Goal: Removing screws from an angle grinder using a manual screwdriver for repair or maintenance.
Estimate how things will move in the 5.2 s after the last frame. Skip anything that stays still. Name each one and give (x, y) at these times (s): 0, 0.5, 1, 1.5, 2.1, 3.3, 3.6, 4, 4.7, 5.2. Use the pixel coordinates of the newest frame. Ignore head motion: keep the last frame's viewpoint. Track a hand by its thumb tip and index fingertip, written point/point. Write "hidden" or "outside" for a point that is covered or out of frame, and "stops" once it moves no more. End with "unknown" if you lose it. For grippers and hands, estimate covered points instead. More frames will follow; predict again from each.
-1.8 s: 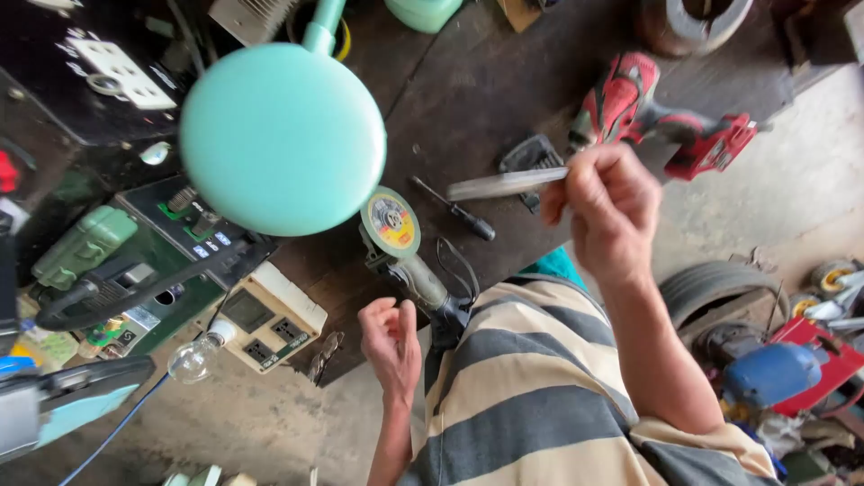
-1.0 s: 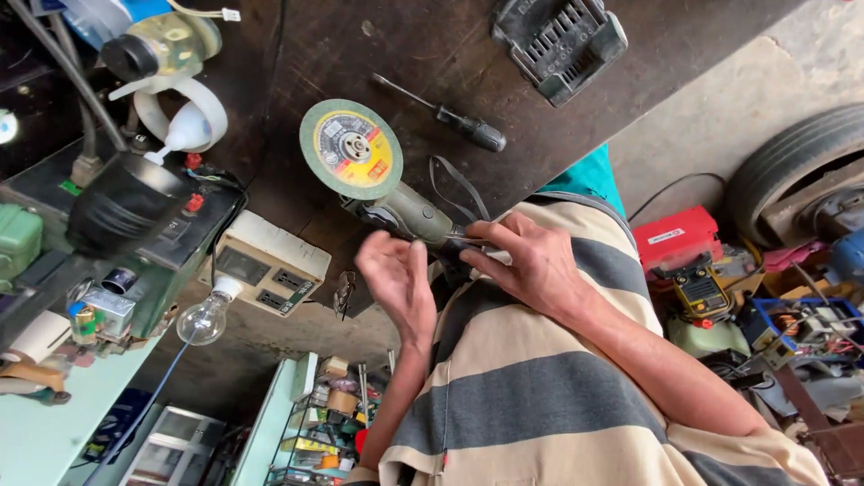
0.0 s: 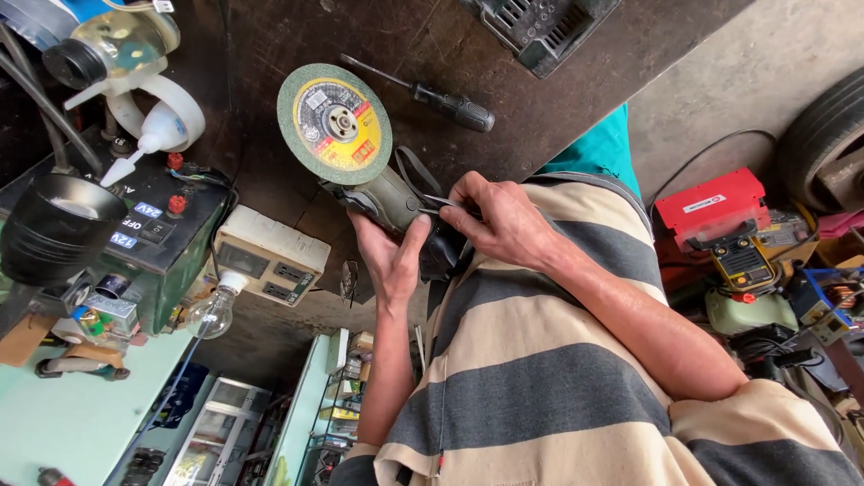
metal tweezers: (448, 205) (438, 199) (428, 194) (440, 202) (438, 204) (429, 206) (427, 206) (429, 203) (454, 182) (474, 165)
right hand: (446, 213)/(459, 208) (440, 206)/(451, 197) (431, 201)/(447, 200) (434, 207)/(436, 207) (438, 208)/(437, 199) (445, 208)/(449, 212) (442, 207)/(443, 211) (441, 202)/(449, 210) (433, 202)/(443, 209) (414, 208)/(426, 209)

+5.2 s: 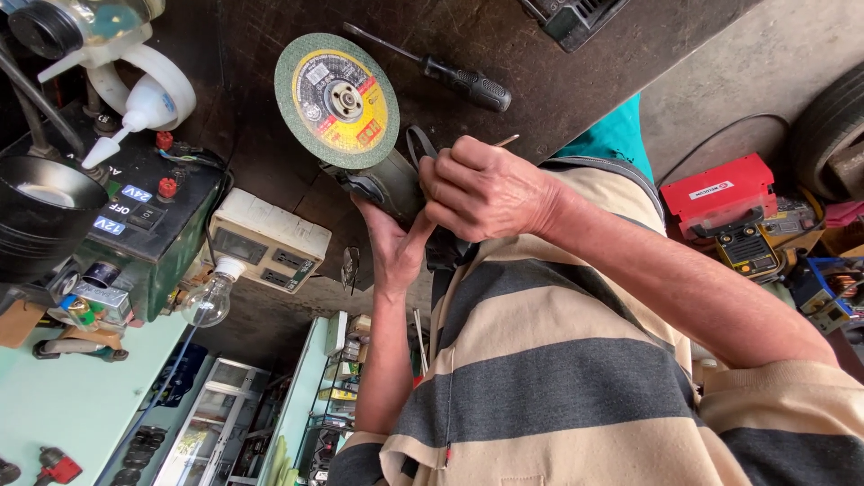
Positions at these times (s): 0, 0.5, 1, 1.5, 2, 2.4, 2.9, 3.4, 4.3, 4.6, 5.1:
angle grinder with green disc: (375, 162) (379, 165) (353, 179) (377, 170) (368, 175) (375, 176) (361, 193) (361, 190) (370, 179) stops
metal tweezers: (489, 149) (496, 135) (490, 137) (456, 191) (442, 197) (452, 159) outside (318, 37) (445, 219) (437, 219) (434, 214)
left hand: (438, 200)/(372, 158) (440, 202)/(370, 156) (402, 231)/(386, 181) (432, 210)/(370, 158) (429, 216)/(370, 164) (427, 218)/(389, 173) (407, 232)/(394, 186) (405, 232)/(393, 187) (430, 217)/(373, 178) (441, 218)/(375, 178) (437, 220)/(374, 178)
right hand: (423, 194)/(435, 195) (454, 157)/(445, 150) (459, 140)/(446, 123) (459, 196)/(450, 188) (439, 203)/(431, 197) (440, 163)/(433, 145) outside outside (444, 226)/(440, 210) (438, 227)/(448, 218) (444, 227)/(450, 228)

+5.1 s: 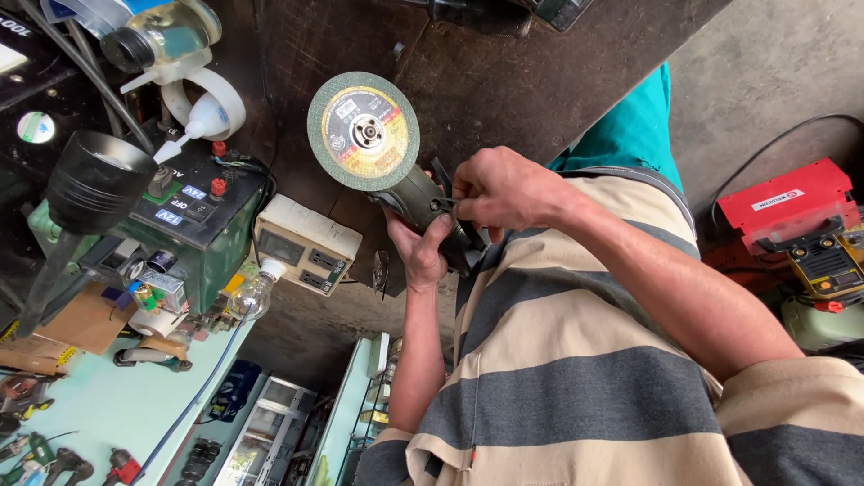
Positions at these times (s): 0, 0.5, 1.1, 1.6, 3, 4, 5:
metal tweezers: (451, 203) (447, 201) (459, 206) (460, 207) (466, 199) stops
right hand: (461, 214)/(467, 216) (463, 204)/(466, 216) (462, 214)/(469, 211) (462, 213)/(472, 211) (447, 199)/(451, 193) (454, 200)/(457, 201) (453, 197)/(454, 191)

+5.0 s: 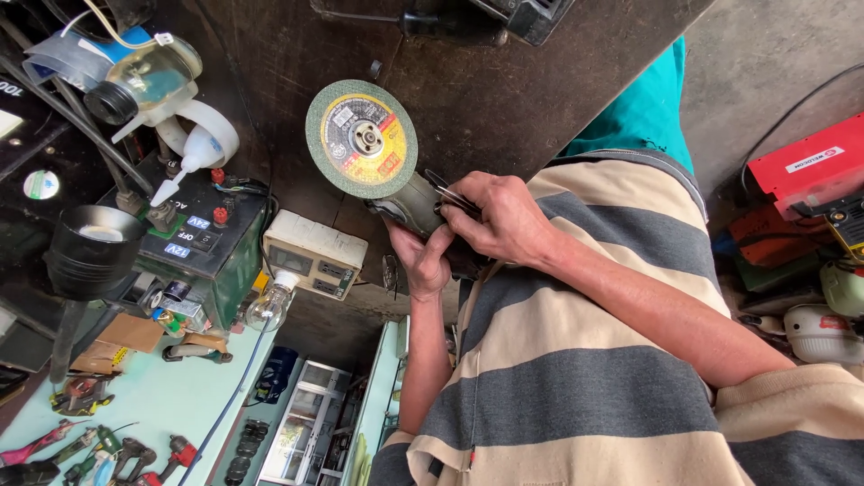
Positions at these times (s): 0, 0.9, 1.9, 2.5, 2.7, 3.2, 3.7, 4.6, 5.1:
angle grinder with green disc: (397, 184) (394, 184) (336, 274) (343, 277) (346, 276) (349, 267) (339, 269) (354, 256) (361, 256)
metal tweezers: (460, 203) (455, 207) (443, 287) (448, 290) (448, 295) (445, 286) (447, 125) (430, 114) (430, 114)
black-handled screwdriver: (409, 22) (409, 22) (409, 22) (409, 22) (409, 22) (409, 22) (409, 22) (397, 65) (471, 268)
left hand: (452, 221)/(390, 176) (450, 222)/(396, 180) (399, 334)/(377, 254) (410, 333)/(369, 270) (413, 329)/(368, 273) (406, 319)/(372, 254) (380, 311)/(365, 249) (405, 302)/(377, 256) (412, 297)/(365, 249)
right hand: (447, 209)/(449, 202) (450, 212)/(453, 213) (412, 324)/(401, 290) (415, 325)/(404, 311) (419, 324)/(409, 317) (414, 309)/(399, 299) (415, 127)/(408, 108) (416, 109)/(379, 49) (456, 279)/(415, 270)

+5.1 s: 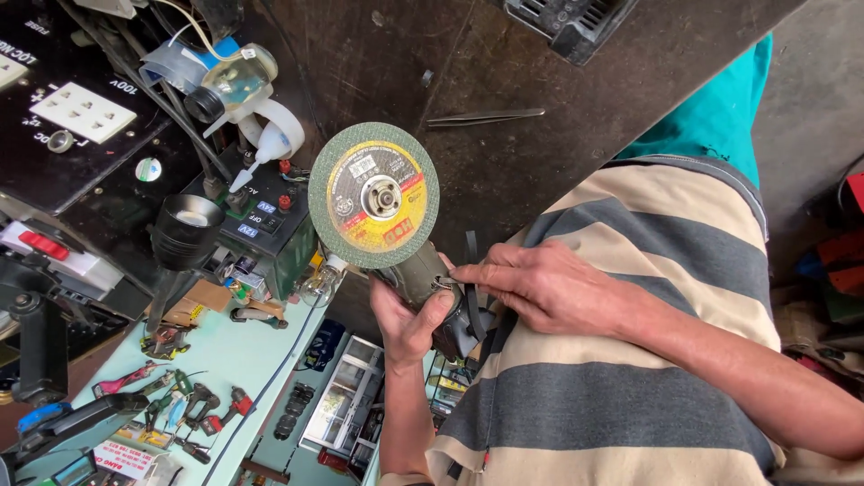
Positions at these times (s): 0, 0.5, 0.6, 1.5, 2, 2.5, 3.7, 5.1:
angle grinder with green disc: (402, 251) (413, 252) (414, 256) (415, 251) (412, 248) (423, 249) (418, 239) (419, 251)
black-handled screwdriver: (502, 274) (515, 277) (516, 279) (532, 274) (527, 272) (537, 267) (525, 269) (513, 270)
left hand: (446, 294)/(407, 246) (454, 295)/(410, 239) (457, 298)/(412, 240) (457, 293)/(420, 239) (456, 291)/(436, 241) (460, 293)/(426, 240) (456, 286)/(426, 239) (424, 290)/(401, 236)
right hand: (486, 283)/(449, 270) (475, 283)/(480, 289) (472, 288)/(490, 298) (483, 286)/(470, 277) (482, 279)/(468, 272) (480, 279)/(489, 281) (472, 273)/(470, 274) (472, 278)/(466, 267)

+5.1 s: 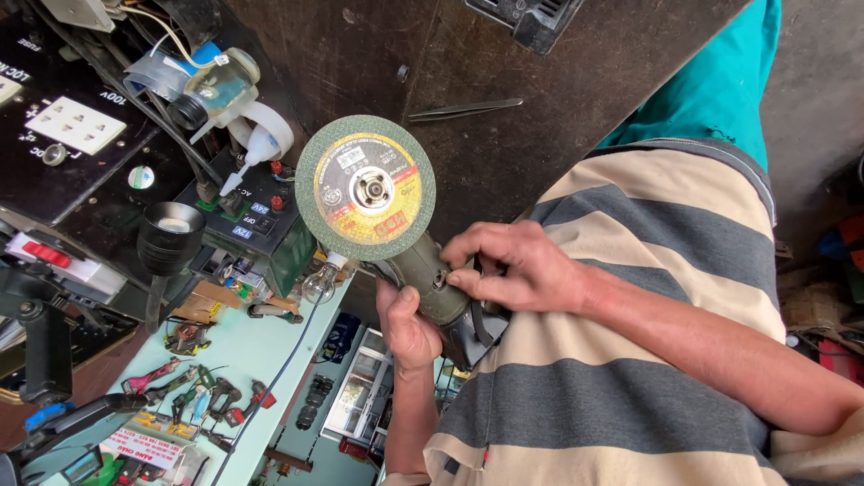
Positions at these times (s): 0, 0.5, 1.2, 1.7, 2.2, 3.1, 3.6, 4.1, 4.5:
angle grinder with green disc: (405, 248) (413, 263) (414, 261) (425, 260) (426, 259) (446, 272) (443, 271) (442, 270) (450, 274)
black-handled screwdriver: (493, 266) (495, 271) (534, 265) (541, 257) (545, 259) (547, 257) (544, 265) (554, 268) (560, 265)
left hand: (410, 287)/(387, 234) (406, 303)/(403, 256) (410, 304)/(420, 257) (420, 298)/(409, 245) (424, 295)/(404, 238) (441, 303)/(428, 245) (437, 306)/(429, 250) (439, 303)/(423, 246) (446, 308)/(435, 254)
right hand: (453, 275)/(446, 264) (450, 295)/(442, 274) (480, 295)/(480, 281) (480, 298)/(478, 285) (480, 297)/(480, 283) (486, 315)/(510, 308) (490, 316)/(497, 305) (494, 311)/(497, 298) (500, 320)/(515, 309)

